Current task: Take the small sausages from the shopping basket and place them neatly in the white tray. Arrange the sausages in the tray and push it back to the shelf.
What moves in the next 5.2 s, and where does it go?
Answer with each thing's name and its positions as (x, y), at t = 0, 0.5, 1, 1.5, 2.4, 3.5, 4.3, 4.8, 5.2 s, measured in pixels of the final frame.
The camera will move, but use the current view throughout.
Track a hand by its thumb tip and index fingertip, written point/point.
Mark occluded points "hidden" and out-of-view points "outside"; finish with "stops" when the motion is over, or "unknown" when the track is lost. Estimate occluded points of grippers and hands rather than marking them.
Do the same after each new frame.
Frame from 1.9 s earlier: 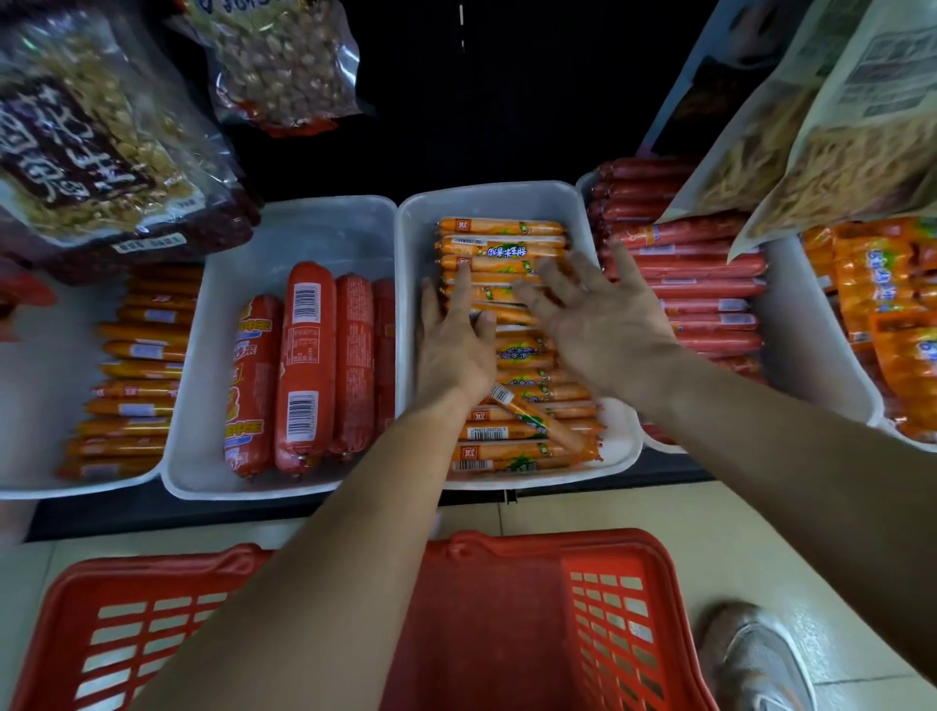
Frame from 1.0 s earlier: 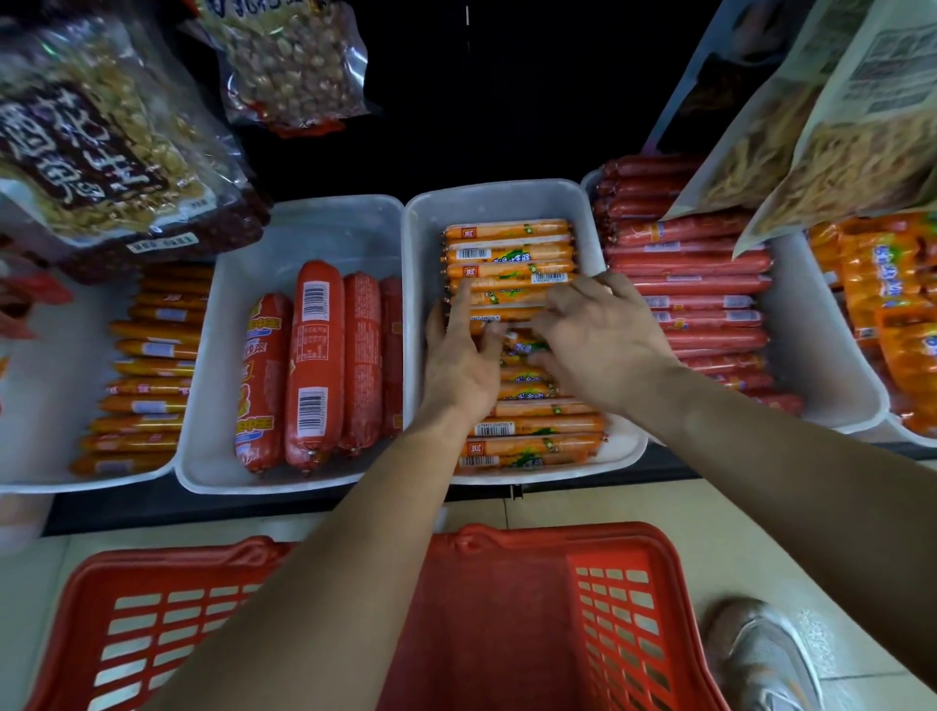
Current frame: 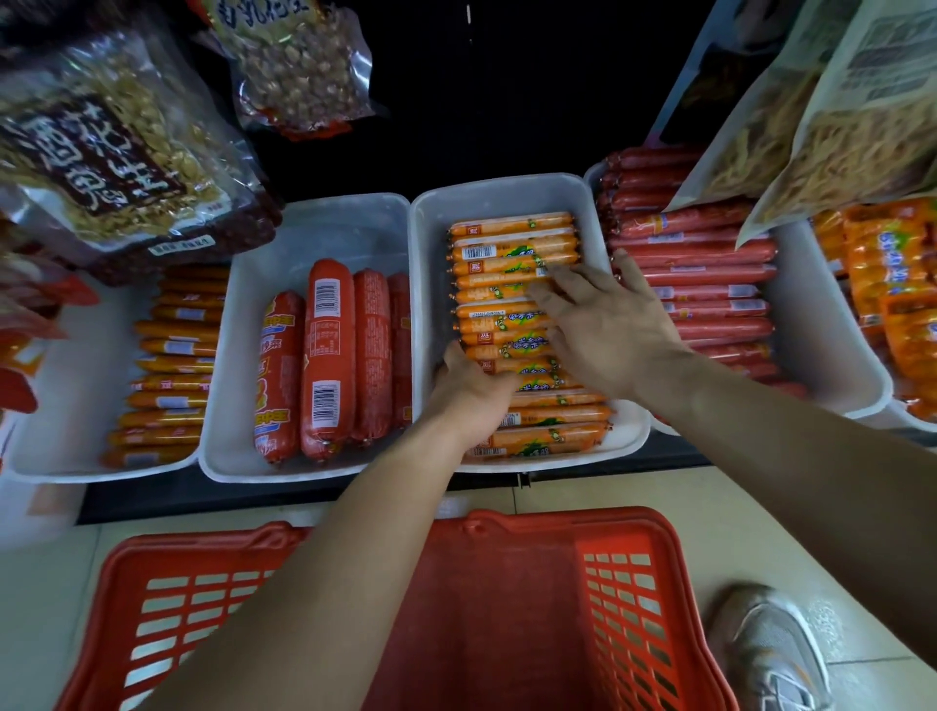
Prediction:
large red sausage: (278, 375) (278, 375) (278, 375) (278, 375) (278, 375) (278, 375) (278, 375) (261, 380) (258, 378)
large red sausage: (326, 359) (326, 359) (326, 359) (326, 359) (326, 359) (326, 359) (327, 357) (386, 346) (391, 346)
left hand: (514, 368)/(474, 345) (480, 406)/(476, 359) (346, 439)/(354, 414) (347, 445)/(356, 415) (516, 357)/(464, 335) (501, 241)/(466, 221) (240, 444)/(230, 378) (276, 426)/(286, 372) (334, 408)/(341, 343)
right hand: (548, 328)/(531, 275) (513, 407)/(487, 371) (460, 441)/(459, 447) (457, 446)/(447, 453) (571, 373)/(559, 305) (514, 317)/(527, 245) (306, 395)/(296, 323) (364, 376)/(369, 322) (358, 382)/(350, 317)

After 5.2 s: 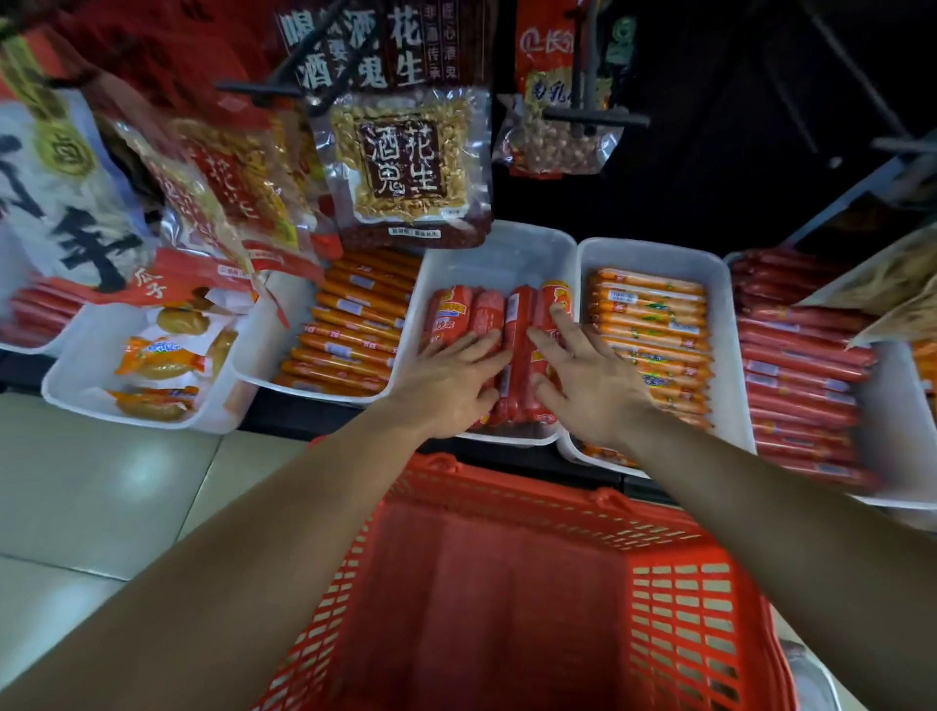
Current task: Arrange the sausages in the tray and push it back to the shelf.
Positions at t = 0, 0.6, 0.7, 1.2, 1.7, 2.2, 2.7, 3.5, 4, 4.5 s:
large red sausage: (549, 352) (551, 350) (552, 351) (549, 352) (542, 362) (537, 365) stops
large red sausage: (482, 353) (462, 348) (462, 349) (464, 349) (464, 347) (466, 351) (478, 369) stops
large red sausage: (515, 353) (512, 352) (512, 353) (514, 353) (507, 351) (503, 354) (506, 362) (502, 368) stops
left hand: (499, 389)/(511, 339) (477, 382)/(484, 339) (477, 384)/(514, 340) (510, 397)/(520, 346) (493, 379)/(490, 337) (498, 381)/(504, 339) (458, 388)/(425, 304) (461, 403)/(425, 305) stops
right hand: (533, 373)/(531, 322) (531, 379)/(534, 321) (532, 378)/(535, 321) (533, 381)/(536, 321) (539, 389)/(538, 332) (540, 354)/(535, 327) (455, 288)/(476, 288) (466, 303)/(489, 306) (472, 308)/(497, 298) (448, 291)/(446, 287)

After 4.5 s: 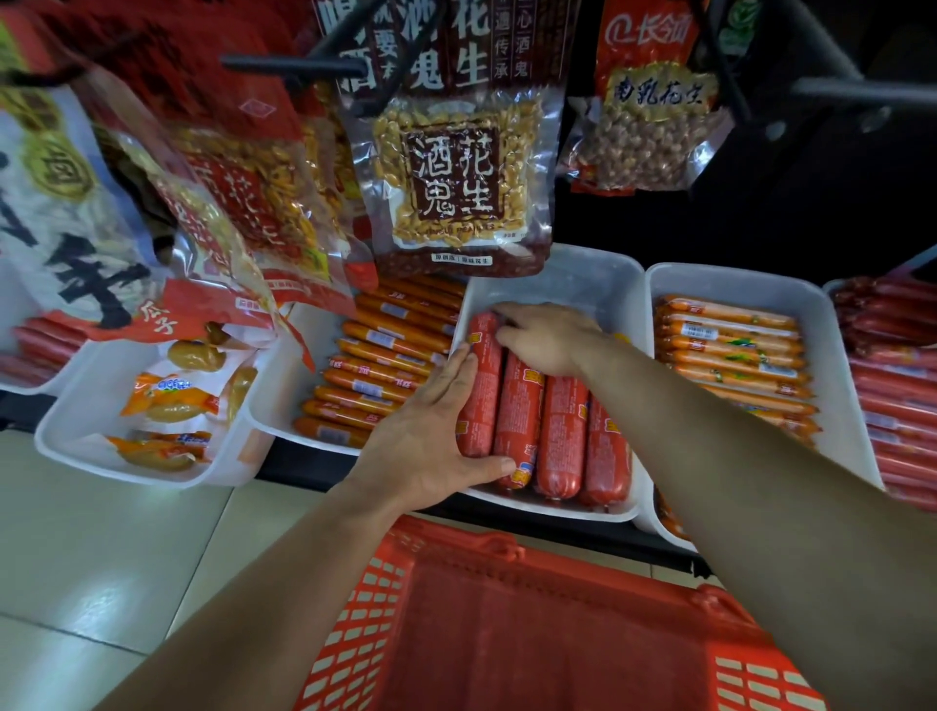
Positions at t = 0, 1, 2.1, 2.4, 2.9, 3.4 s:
white tray of large red sausages: (549, 380) (549, 380) (547, 366) stops
large red sausage: (608, 425) (604, 422) (608, 404) stops
large red sausage: (518, 409) (519, 407) (522, 390) stops
large red sausage: (562, 419) (560, 419) (566, 396) stops
left hand: (517, 462)/(474, 342) (513, 466)/(471, 346) (493, 490)/(475, 348) (689, 507)/(668, 356) (706, 545)/(672, 400) (694, 532)/(670, 404)
right hand: (496, 326)/(491, 319) (536, 378)/(551, 324) (577, 515)/(606, 378) (784, 540)/(814, 431) (844, 566)/(873, 467) (836, 559)/(874, 466)

